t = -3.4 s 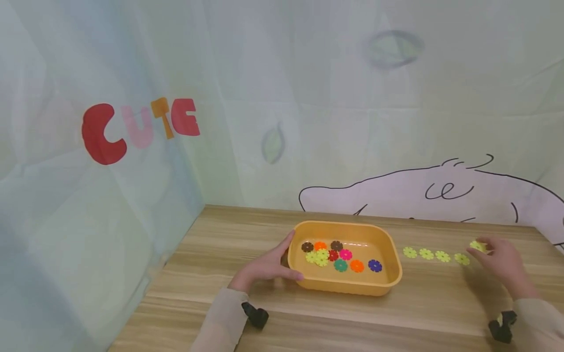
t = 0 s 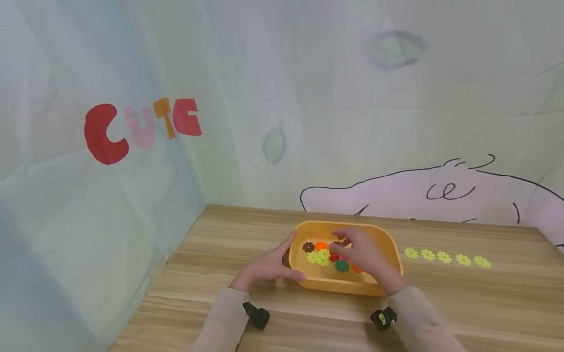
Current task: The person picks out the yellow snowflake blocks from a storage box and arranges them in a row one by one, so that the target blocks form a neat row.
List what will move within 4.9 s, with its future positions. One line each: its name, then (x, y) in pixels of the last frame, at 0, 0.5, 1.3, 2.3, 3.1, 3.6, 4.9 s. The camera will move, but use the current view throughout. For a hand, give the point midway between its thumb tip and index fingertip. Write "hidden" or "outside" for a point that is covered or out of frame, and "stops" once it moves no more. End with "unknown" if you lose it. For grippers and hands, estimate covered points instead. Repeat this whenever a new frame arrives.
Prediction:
yellow snowflake block: (323, 254) (323, 254) (321, 254) (325, 250) (389, 234) (464, 238) hidden
right hand: (320, 240) (308, 245) (309, 254) (311, 248) (373, 234) (447, 235) unknown

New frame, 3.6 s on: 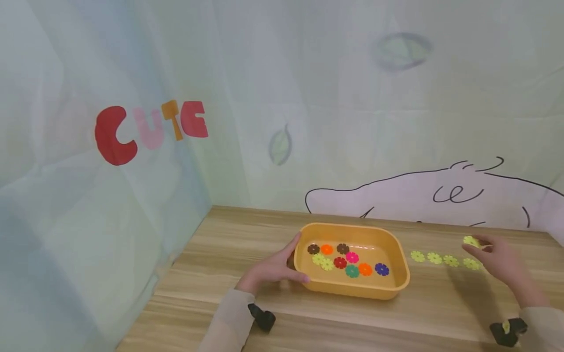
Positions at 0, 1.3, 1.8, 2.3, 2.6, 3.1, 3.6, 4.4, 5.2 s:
yellow snowflake block: (471, 242) hidden hidden (510, 269) stops

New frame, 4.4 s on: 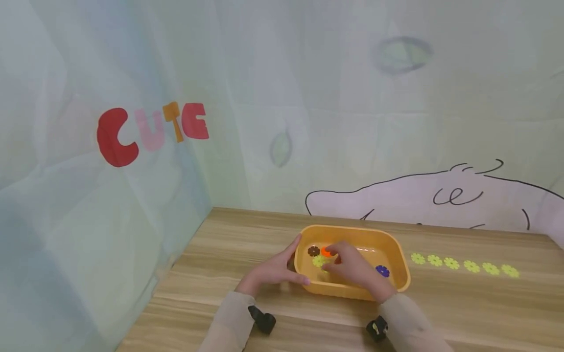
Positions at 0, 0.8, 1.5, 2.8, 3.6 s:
yellow snowflake block: (326, 265) (328, 265) (327, 266) (377, 236) (476, 241)
right hand: (312, 258) (311, 266) (310, 268) (362, 237) (456, 241)

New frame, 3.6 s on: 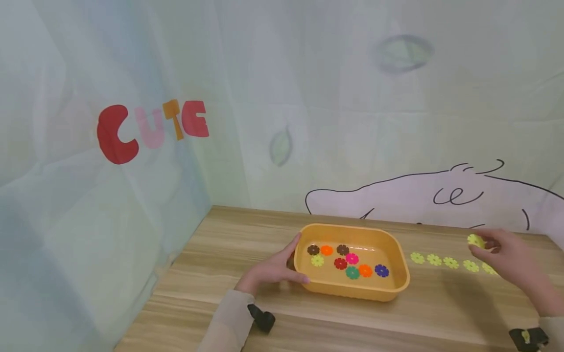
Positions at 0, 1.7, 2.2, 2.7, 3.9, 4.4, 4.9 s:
yellow snowflake block: (476, 242) hidden hidden (531, 274) stops

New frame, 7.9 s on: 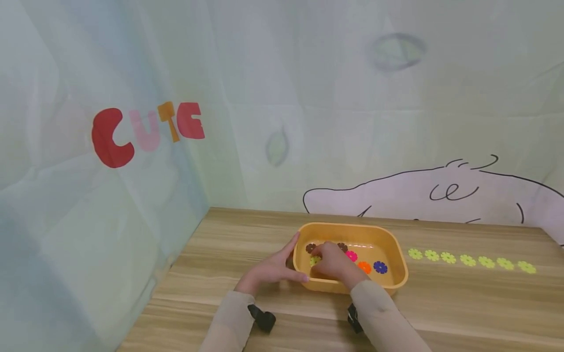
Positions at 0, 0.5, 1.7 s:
yellow snowflake block: (316, 260) (315, 257) (430, 242)
right hand: (299, 262) (299, 259) (406, 242)

